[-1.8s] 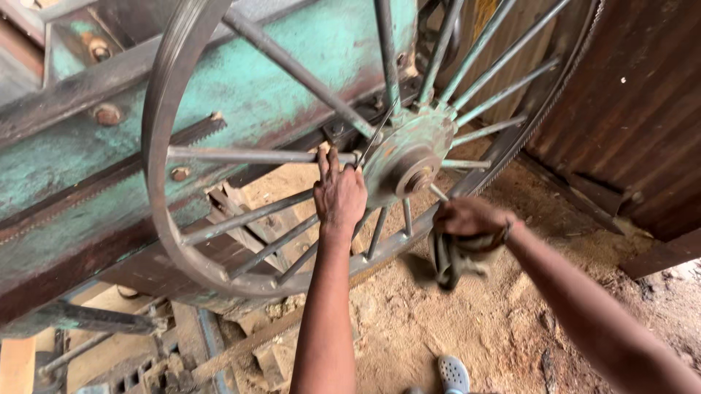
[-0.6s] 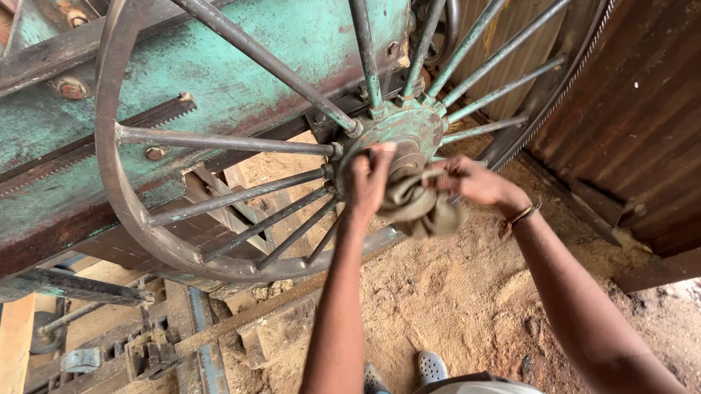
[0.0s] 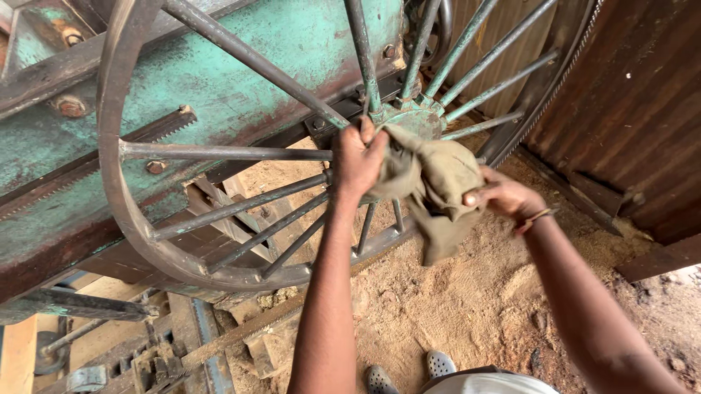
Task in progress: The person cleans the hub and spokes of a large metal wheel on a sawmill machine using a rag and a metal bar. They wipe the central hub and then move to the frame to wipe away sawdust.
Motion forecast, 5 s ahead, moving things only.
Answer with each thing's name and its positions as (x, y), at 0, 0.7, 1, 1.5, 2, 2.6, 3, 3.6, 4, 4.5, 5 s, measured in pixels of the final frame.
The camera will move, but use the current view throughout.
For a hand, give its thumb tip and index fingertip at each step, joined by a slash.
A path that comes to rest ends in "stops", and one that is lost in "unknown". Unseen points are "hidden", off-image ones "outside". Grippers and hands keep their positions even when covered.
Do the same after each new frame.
flat metal bar: (365, 113) (411, 105) (427, 124) (452, 154) (451, 131) (497, 139) (531, 174) (496, 196) (479, 195) (482, 151) (503, 132)
olive and teal cloth rag: (433, 186) (465, 167) (495, 183) (514, 157) (463, 231) (507, 211) (500, 270) (472, 275) (466, 256) (479, 235) (462, 243)
left hand: (384, 132)/(367, 145) (377, 153)/(375, 138) (445, 156)/(423, 175) (442, 201)/(433, 201) (477, 182)/(456, 189) (487, 202)/(468, 202) (504, 222)/(491, 212) (473, 236)/(465, 229) (447, 208)/(442, 209) (469, 200)/(454, 202) (497, 187)/(473, 188)
right hand: (466, 194)/(448, 175) (559, 124)/(544, 127) (529, 115)/(516, 120) (609, 86)/(587, 93) (508, 191)/(503, 178) (553, 197)/(541, 201) (499, 216)/(489, 213) (472, 226)/(469, 235) (473, 224)/(473, 231) (498, 199)/(499, 202) (487, 218)/(492, 219)

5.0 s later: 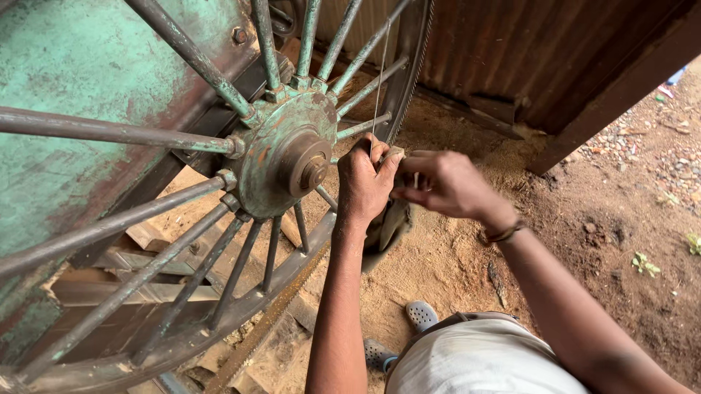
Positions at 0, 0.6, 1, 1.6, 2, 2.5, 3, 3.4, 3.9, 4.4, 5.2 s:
flat metal bar: (379, 92) (422, 111) (503, 143) (501, 135) (440, 111) (411, 124) (428, 137) (402, 140) (378, 154) (372, 174) (387, 169)
olive and teal cloth rag: (388, 224) (395, 225) (378, 186) (408, 172) (413, 136) (438, 171) (433, 164) (425, 169) (422, 175) (413, 174) (424, 172)
left hand: (398, 153)/(375, 163) (399, 153)/(392, 157) (448, 167)/(443, 161) (476, 178)/(467, 173) (446, 160)/(435, 161) (419, 163)/(416, 167) (426, 167)/(426, 179) (410, 167)/(410, 182) (398, 166)/(387, 169) (386, 167)/(375, 171) (402, 161)/(391, 175)
right hand: (402, 187)/(408, 184) (391, 185)/(385, 189) (413, 166)/(415, 169) (421, 169)/(418, 170) (416, 162)/(410, 160) (413, 153)/(413, 159) (412, 152)/(408, 150) (400, 179)/(396, 171) (391, 190)/(385, 174) (393, 184)/(375, 180) (387, 205)/(378, 201)

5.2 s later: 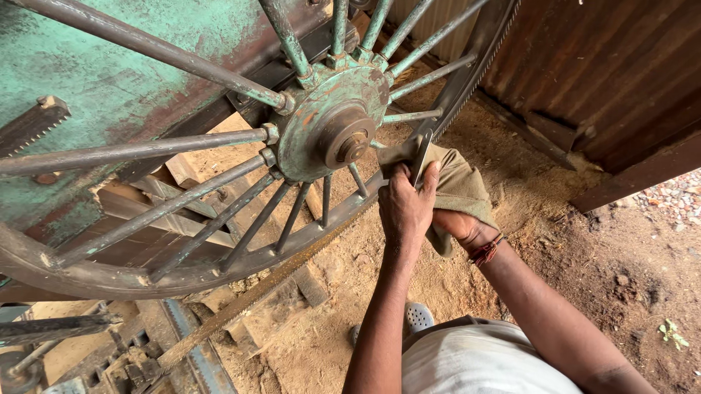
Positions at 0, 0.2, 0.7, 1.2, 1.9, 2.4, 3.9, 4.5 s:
flat metal bar: (417, 171) (418, 171) (407, 175) (398, 187) (395, 194) hidden (327, 180) (332, 209)
olive and teal cloth rag: (451, 184) (452, 183) (443, 184) (437, 192) (436, 189) (440, 196) (388, 207) (376, 207)
left hand: (434, 166)/(418, 178) (429, 163)/(407, 165) (420, 163)/(395, 158) (408, 178)/(404, 181) (406, 174)/(392, 155) (409, 175)/(413, 176) (337, 180)/(339, 188) (360, 202)/(355, 210)
right hand: (406, 205)/(399, 199) (401, 213)/(395, 207) (398, 206)/(393, 201) (393, 204)/(389, 200) (392, 209)/(389, 204) (395, 202)/(394, 199) (411, 206)/(403, 198) (468, 148)/(477, 113)

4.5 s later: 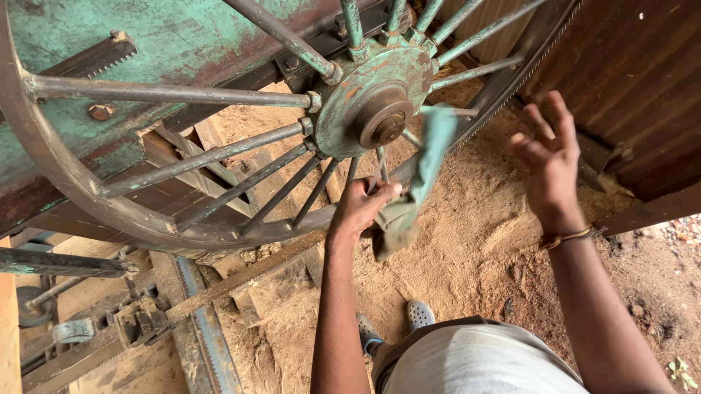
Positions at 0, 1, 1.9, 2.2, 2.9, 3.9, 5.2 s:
flat metal bar: (369, 188) (361, 182) (360, 203) (412, 192) (413, 190) (426, 214) (421, 197)
olive and teal cloth rag: (412, 192) (415, 199) (455, 192) (475, 212) (383, 212) (416, 179) (398, 157)
left hand: (398, 184)/(390, 192) (380, 186)/(375, 201) (397, 185)/(382, 194) (438, 183)/(421, 200) (436, 169)/(432, 170) (456, 180)/(448, 183) (438, 175)/(429, 169)
right hand: (516, 142)/(531, 108) (452, 149)/(458, 144) (490, 162)/(487, 164) (484, 171)/(482, 172) (470, 191)/(457, 189) (442, 167)/(430, 175) (419, 194)/(421, 197)

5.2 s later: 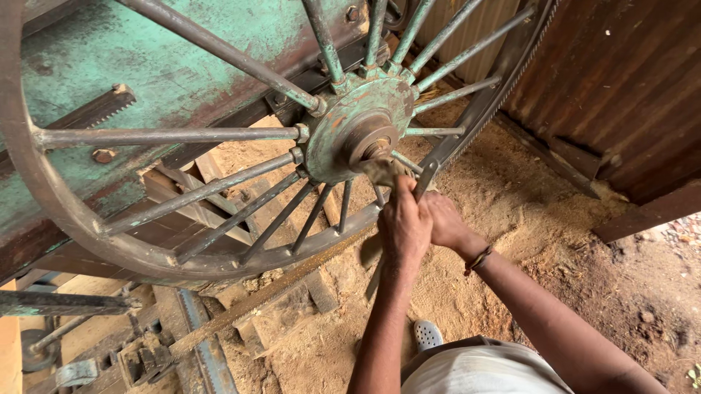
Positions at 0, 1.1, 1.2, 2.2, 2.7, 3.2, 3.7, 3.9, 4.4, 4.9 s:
flat metal bar: (406, 214) (410, 216) (413, 209) (428, 176) (416, 205) (419, 215) (415, 219) (411, 223) (393, 219) (354, 226)
olive and teal cloth rag: (383, 177) (400, 172) (413, 160) (417, 157) (446, 166) (417, 159) (448, 183) (452, 183) (428, 232) (405, 211)
left hand: (420, 193)/(413, 188) (431, 184)/(420, 179) (428, 182)/(422, 186) (435, 175)/(423, 171) (448, 177)/(426, 160) (444, 188)/(432, 171) (447, 187)/(437, 180) (439, 194)/(429, 182) (411, 187)/(407, 183) (375, 192)/(370, 183)
right hand: (406, 212)/(409, 214) (414, 203)/(416, 182) (413, 201)/(415, 187) (417, 201)/(420, 181) (421, 190)/(431, 177) (424, 199)/(416, 195) (432, 208)/(421, 195) (430, 201)/(429, 204) (427, 209)/(426, 209) (421, 205)/(414, 196)

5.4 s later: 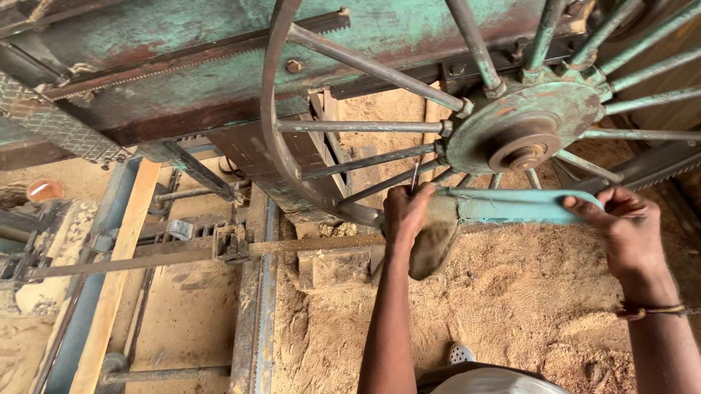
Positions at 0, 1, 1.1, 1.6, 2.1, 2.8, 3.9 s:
flat metal bar: (414, 182) (466, 230) (522, 224) (488, 216) (438, 206) (264, 338) outside
olive and teal cloth rag: (476, 213) (657, 293) (614, 337) (643, 238) (475, 135) (258, 251) (189, 233)
left hand: (430, 187)/(415, 200) (528, 195)/(512, 203) (580, 215)/(565, 214) (661, 227)/(643, 231) (463, 132)/(461, 146) (221, 270)/(220, 278) outside
right hand: (580, 203)/(594, 212) (658, 303)/(656, 311) (686, 305)/(684, 314) outside (519, 197)/(517, 185) (359, 226)/(339, 227) (222, 240)/(222, 239)

